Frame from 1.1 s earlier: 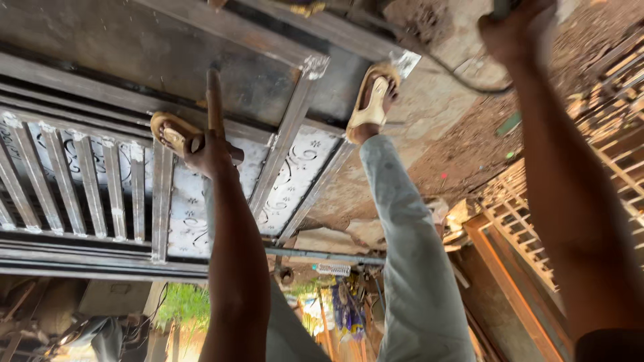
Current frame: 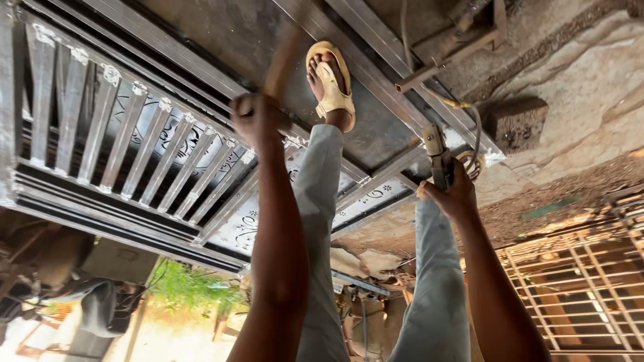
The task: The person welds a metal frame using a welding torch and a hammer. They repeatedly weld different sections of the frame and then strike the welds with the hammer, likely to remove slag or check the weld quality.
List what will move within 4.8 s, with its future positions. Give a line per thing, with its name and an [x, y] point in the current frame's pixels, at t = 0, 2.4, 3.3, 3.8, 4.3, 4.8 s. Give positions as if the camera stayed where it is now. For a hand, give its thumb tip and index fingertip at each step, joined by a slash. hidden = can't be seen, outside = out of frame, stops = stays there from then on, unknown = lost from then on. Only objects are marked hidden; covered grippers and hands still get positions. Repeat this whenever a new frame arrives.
wooden-handled hammer: [282, 62] outside stops
welding electrode holder with cable: [438, 157] [446, 165] [441, 134] [440, 141] [440, 143] [446, 135]
red welding electrode box: hidden hidden [283, 32] [277, 11] [306, 58] [306, 58]
left hand: [264, 97]/[255, 95] outside [382, 104]/[368, 81] [285, 29]/[276, 19] [282, 18]/[277, 20] [249, 56]/[251, 54]
right hand: [423, 184]/[448, 160] [432, 178]/[439, 167] [429, 149]/[437, 131] [426, 157]/[436, 139] [425, 157]/[436, 142] [430, 149]/[440, 134]

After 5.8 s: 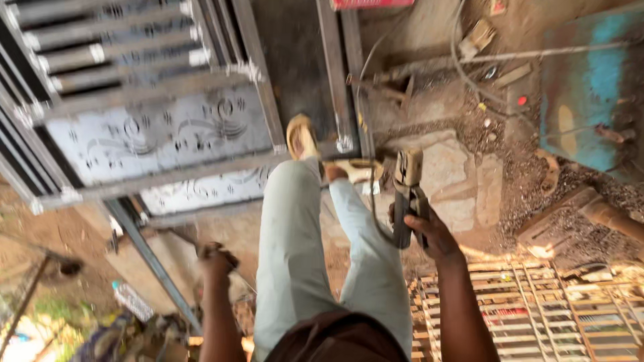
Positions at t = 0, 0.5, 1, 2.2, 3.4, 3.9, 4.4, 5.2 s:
wooden-handled hammer: hidden hidden hidden hidden hidden [292, 104] [303, 145] [317, 140]
welding electrode holder with cable: [406, 196] [386, 194] [382, 215] [388, 178] [392, 201] [414, 208] [404, 188] [394, 187]
thin welding rod: hidden [306, 203] [321, 243] hidden [395, 126] [391, 146] [404, 154] [396, 151]
left hand: [219, 247]/[222, 247] [302, 206]/[304, 193] [352, 215]/[352, 214] [355, 164]/[355, 160] [304, 38]/[294, 36] [286, 118]/[267, 109] [290, 161]/[284, 154] [312, 157]/[303, 151]
right hand: [407, 220]/[401, 195] [394, 215]/[379, 193] [391, 234]/[376, 221] [388, 187]/[387, 191] [370, 207]/[383, 198] [388, 221]/[412, 205] [382, 199]/[403, 187] [371, 200]/[403, 191]

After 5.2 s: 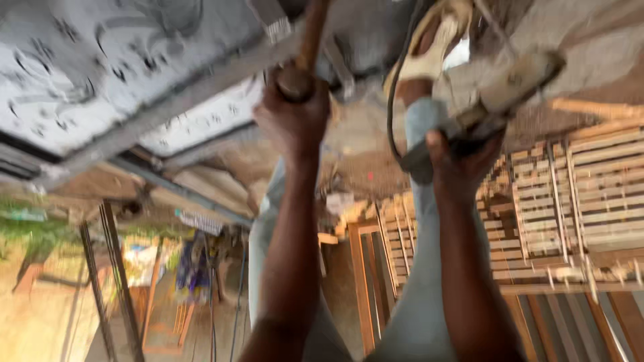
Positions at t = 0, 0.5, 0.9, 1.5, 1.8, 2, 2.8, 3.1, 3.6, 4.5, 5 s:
wooden-handled hammer: [306, 52] [344, 42] [378, 37] [278, 59] [267, 49] [249, 42] [233, 49] [234, 50] [228, 49] [231, 55] [243, 56]
welding electrode holder with cable: [485, 113] [498, 109] [500, 112] [454, 111] [418, 115] [381, 101] [371, 67] [359, 66] [342, 72] [325, 73] [335, 88]
thin welding rod: [495, 28] [511, 18] [504, 5] [433, 27] [361, 40] [321, 37] hidden hidden hidden hidden hidden
left hand: [314, 80]/[294, 68] [355, 79]/[334, 64] [404, 55]/[384, 42] [282, 82]/[264, 81] [269, 62]/[243, 63] [254, 41]/[230, 48] [239, 52]/[219, 58] [241, 52]/[217, 54] [238, 47]/[212, 42] [244, 39]/[226, 57] [246, 37]/[232, 55]
right hand: [436, 143]/[501, 115] [449, 129]/[506, 107] [455, 126]/[511, 99] [422, 137]/[460, 96] [391, 143]/[417, 111] [358, 123]/[381, 98] [345, 64]/[365, 47] [333, 77]/[358, 44] [317, 94]/[342, 56] [308, 99]/[336, 49] [322, 126]/[351, 87]

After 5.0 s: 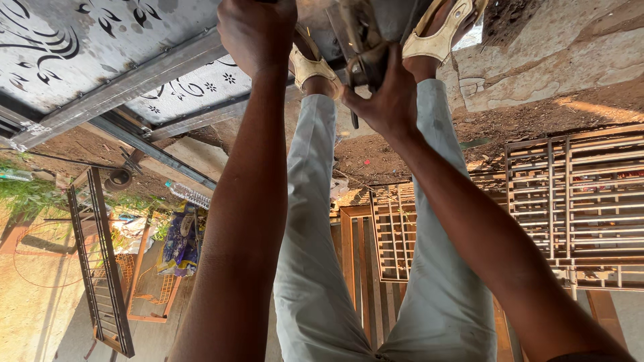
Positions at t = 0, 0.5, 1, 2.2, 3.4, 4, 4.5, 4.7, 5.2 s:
wooden-handled hammer: [269, 4] [284, 4] [341, 7] [351, 32] [330, 22] [309, 49] [333, 24] [333, 49] [328, 62]
welding electrode holder with cable: [362, 50] [493, 60] [520, 69] [508, 55] [526, 22] [520, 12] outside outside outside
left hand: outside/[253, 4] [308, 1]/outside [347, 18]/[312, 9] [365, 54]/[336, 47] [347, 32]/[321, 45] [321, 76]/[322, 76] [346, 49]/[346, 49] [339, 79]/[344, 69] [337, 110]/[343, 103]
right hand: [344, 92]/[379, 51] [450, 94]/[497, 64] [468, 106]/[523, 70] [469, 89]/[522, 32] [469, 78]/[531, 22] [472, 79]/[523, 4] [554, 37]/outside [556, 35]/outside [554, 38]/outside

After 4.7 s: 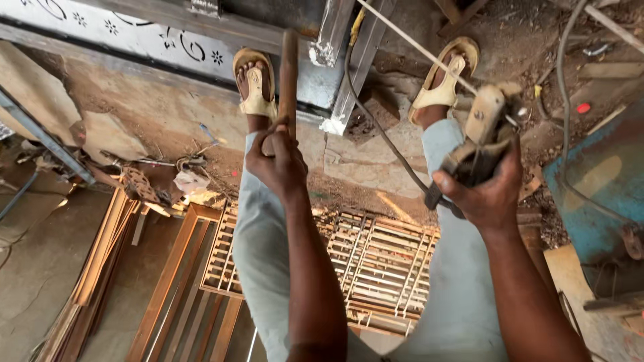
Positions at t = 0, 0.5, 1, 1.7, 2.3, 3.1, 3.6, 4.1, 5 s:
wooden-handled hammer: [287, 90] [276, 98] [271, 101] [290, 81] [281, 78] [260, 69] [252, 57] [250, 60] [251, 63]
welding electrode holder with cable: [475, 146] [476, 144] [449, 144] [444, 143] [423, 124] [399, 113] [366, 85] [383, 80] [326, 77]
thin welding rod: [418, 46] [438, 59] [401, 59] [395, 59] [365, 50] [335, 43] [303, 20] [336, 4] [308, 5]
left hand: [282, 118]/[288, 111] [267, 142]/[274, 138] [253, 142]/[262, 137] [278, 104]/[283, 107] [269, 102]/[263, 102] [254, 112]/[246, 104] [249, 101]/[242, 96] [248, 101]/[241, 95] [253, 104]/[244, 98]
right hand: [438, 176]/[481, 133] [435, 176]/[482, 132] [412, 165]/[456, 129] [411, 169]/[446, 137] [399, 156]/[431, 121] [371, 142]/[402, 109] [337, 113]/[364, 89] [351, 97]/[377, 78] [303, 98]/[328, 72]

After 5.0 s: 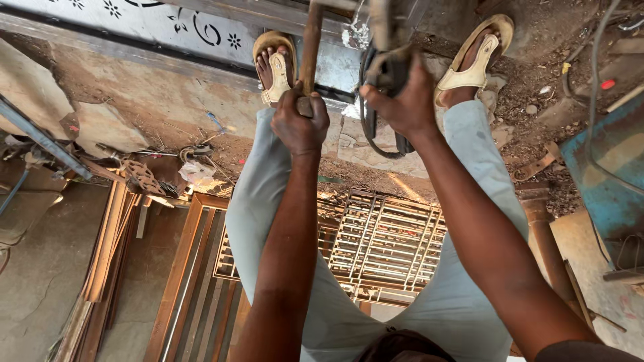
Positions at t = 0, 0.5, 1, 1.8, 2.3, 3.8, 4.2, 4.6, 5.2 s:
wooden-handled hammer: [310, 55] [310, 58] [310, 54] [306, 55] [305, 55] [372, 146] [364, 157] [354, 139] [339, 50]
welding electrode holder with cable: [386, 68] [406, 59] [391, 54] [377, 51] [371, 46] [441, 137] [399, 158] [393, 157] [467, 150]
thin welding rod: [371, 2] [356, 1] [341, 4] [326, 3] [321, 3] [407, 57] [349, 93] [378, 85] [493, 81]
left hand: [311, 93]/[300, 87] [313, 94]/[303, 95] [313, 94]/[301, 91] [311, 93]/[299, 91] [311, 92]/[300, 93] [353, 134]/[352, 139] [336, 165]/[351, 141] [363, 155]/[368, 140] [351, 55]/[335, 49]
right hand: [364, 88]/[387, 64] [381, 62]/[398, 46] [365, 79]/[392, 45] [355, 78]/[381, 39] [350, 80]/[382, 34] [424, 166]/[433, 133] [391, 179]/[399, 150] [378, 171]/[391, 153] [436, 158]/[476, 144]

